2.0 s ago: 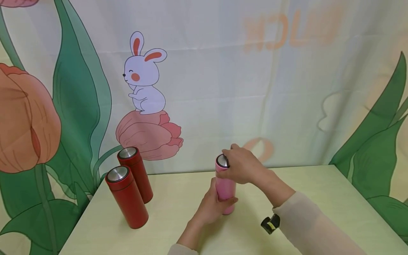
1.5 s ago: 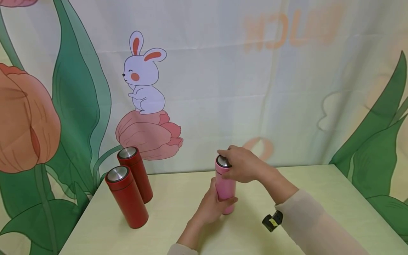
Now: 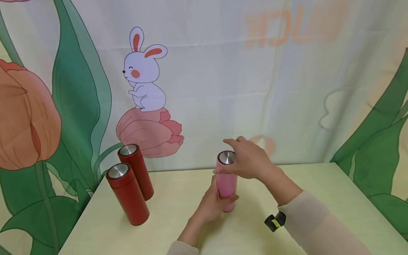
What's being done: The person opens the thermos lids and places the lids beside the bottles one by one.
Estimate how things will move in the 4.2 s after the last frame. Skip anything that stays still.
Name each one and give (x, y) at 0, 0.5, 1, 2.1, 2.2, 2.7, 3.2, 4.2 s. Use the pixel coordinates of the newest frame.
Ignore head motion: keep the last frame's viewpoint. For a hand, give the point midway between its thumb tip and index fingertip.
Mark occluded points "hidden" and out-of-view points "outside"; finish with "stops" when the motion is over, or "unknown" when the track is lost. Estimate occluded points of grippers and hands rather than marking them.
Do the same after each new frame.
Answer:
right hand: (213, 153) (216, 159) (217, 161) (217, 162) (216, 160) (216, 158) stops

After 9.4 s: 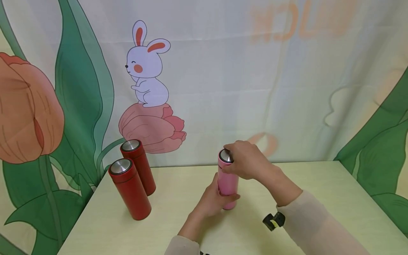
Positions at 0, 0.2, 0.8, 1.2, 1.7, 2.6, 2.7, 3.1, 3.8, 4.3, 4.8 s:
pink thermos lid with steel top: (226, 158) (226, 158) (228, 158) (228, 158) (229, 158) (230, 157) (230, 156) (231, 152) (238, 150) (240, 151) (245, 152)
right hand: (218, 158) (217, 155) (218, 156) (218, 156) (220, 156) (218, 154) (218, 153) (219, 150) (224, 147) (226, 144) (232, 146)

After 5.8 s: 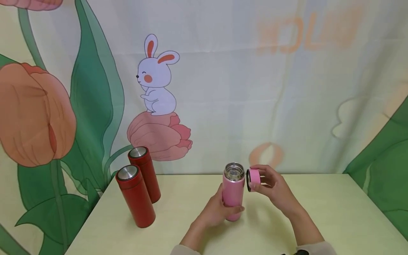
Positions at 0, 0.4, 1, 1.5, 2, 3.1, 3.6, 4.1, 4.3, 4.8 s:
pink thermos lid with steel top: (254, 180) (254, 189) (253, 196) (252, 200) (254, 202) stops
right hand: (241, 171) (242, 179) (240, 186) (239, 192) (240, 193) stops

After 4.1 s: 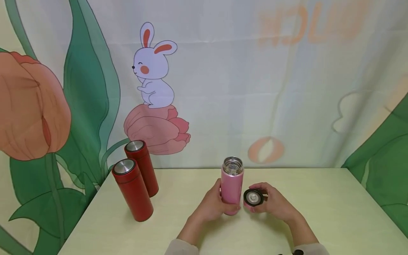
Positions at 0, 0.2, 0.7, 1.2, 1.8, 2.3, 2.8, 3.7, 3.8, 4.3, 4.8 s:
pink thermos bottle: (231, 188) (231, 188) (229, 183) (225, 173) (228, 164) (231, 160) stops
pink thermos lid with steel top: (253, 198) (253, 199) (253, 197) (252, 189) (254, 180) (253, 175) stops
left hand: (227, 187) (227, 188) (225, 182) (222, 172) (225, 164) (227, 161) (228, 159) (224, 162) (223, 164) (216, 173) (208, 183)
right hand: (241, 191) (241, 190) (240, 189) (239, 181) (241, 172) (241, 167) (241, 166) (244, 167) (245, 168) (246, 174) (232, 181)

